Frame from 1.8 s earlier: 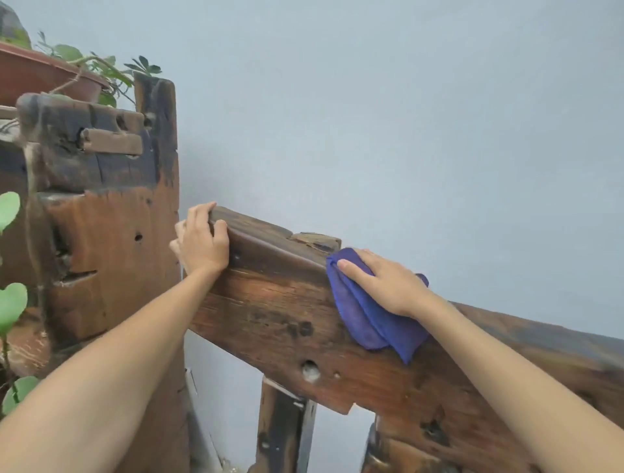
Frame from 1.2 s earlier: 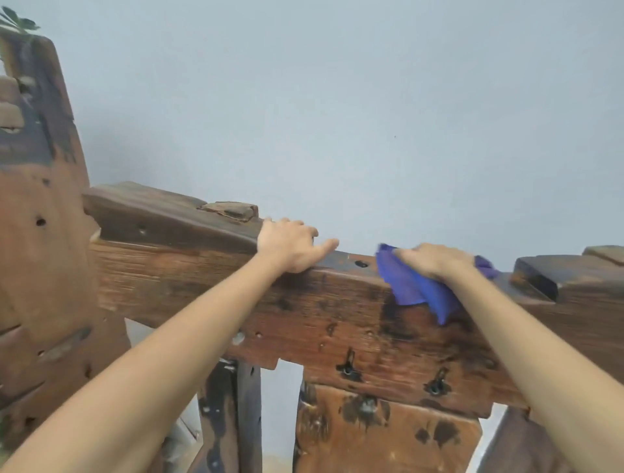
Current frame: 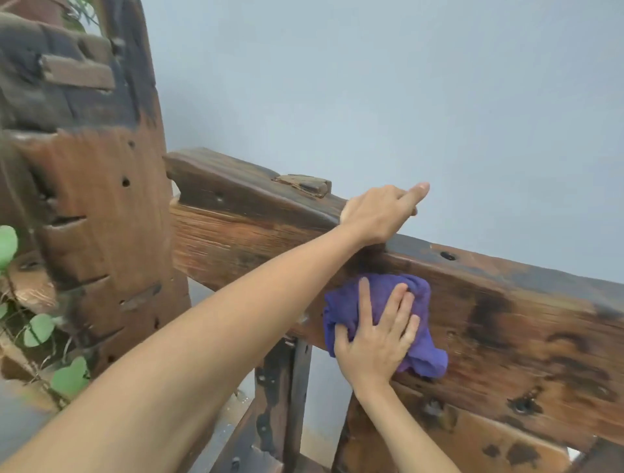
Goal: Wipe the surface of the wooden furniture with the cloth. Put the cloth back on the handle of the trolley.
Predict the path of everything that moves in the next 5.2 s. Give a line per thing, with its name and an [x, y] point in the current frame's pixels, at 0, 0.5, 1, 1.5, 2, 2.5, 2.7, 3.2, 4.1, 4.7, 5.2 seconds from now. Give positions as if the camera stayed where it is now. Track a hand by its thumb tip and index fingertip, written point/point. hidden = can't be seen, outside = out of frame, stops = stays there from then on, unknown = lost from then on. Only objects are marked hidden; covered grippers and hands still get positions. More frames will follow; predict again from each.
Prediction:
purple cloth: [383, 322] [222, 226] [219, 270] [391, 289] [611, 341] outside outside outside outside hidden hidden
left hand: [422, 186]/[405, 223] [223, 133]/[244, 166] [227, 152]/[236, 161] [259, 167]/[236, 192] [595, 312]/[544, 300] outside outside outside outside unknown
right hand: [341, 317]/[371, 279] [191, 241]/[187, 198] [203, 283]/[182, 256] [365, 305]/[353, 269] [572, 356]/[558, 313] outside outside outside outside unknown

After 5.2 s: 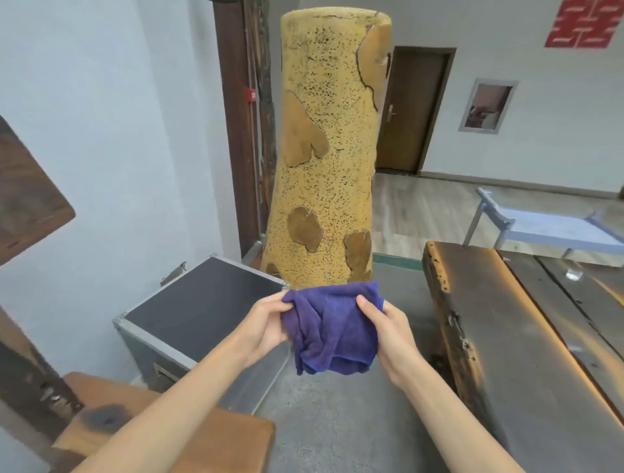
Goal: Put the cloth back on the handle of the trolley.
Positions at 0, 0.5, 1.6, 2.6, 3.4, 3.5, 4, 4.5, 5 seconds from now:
purple cloth: [332, 328] [448, 308] [443, 229] [466, 201] [454, 186] [457, 184] [479, 170] [514, 176] [541, 177]
left hand: [292, 309]/[308, 300] [407, 277]/[417, 290] [428, 217]/[425, 215] [462, 190]/[462, 189] [461, 176]/[461, 175] [464, 174]/[464, 172] [484, 165]/[482, 161] [514, 175]/[515, 171] [542, 182]/[542, 184]
right hand: [356, 297]/[349, 300] [453, 284]/[447, 284] [465, 224]/[462, 223] [488, 199]/[485, 197] [459, 189]/[457, 194] [463, 192]/[460, 196] [487, 171]/[482, 174] [518, 173]/[531, 176] [542, 169]/[554, 169]

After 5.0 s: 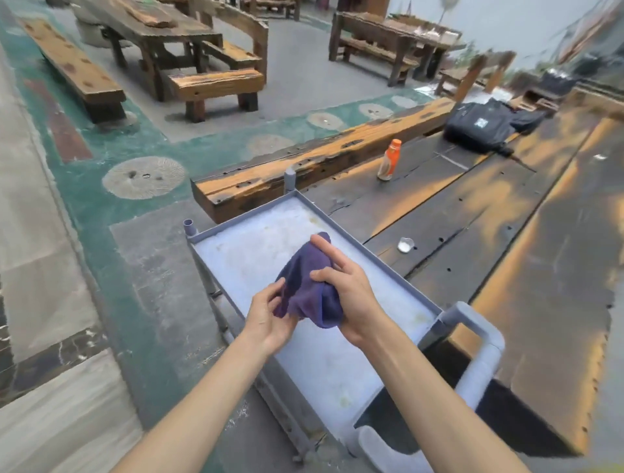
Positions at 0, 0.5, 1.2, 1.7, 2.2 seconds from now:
purple cloth: [310, 284] [446, 282] [490, 401] [455, 404] [468, 412]
left hand: [290, 286]/[299, 285] [396, 275]/[409, 298] [440, 339]/[438, 331] [426, 373]/[424, 345] [442, 365]/[444, 364]
right hand: [312, 278]/[308, 243] [476, 263]/[479, 216] outside outside [589, 472]/[586, 457]

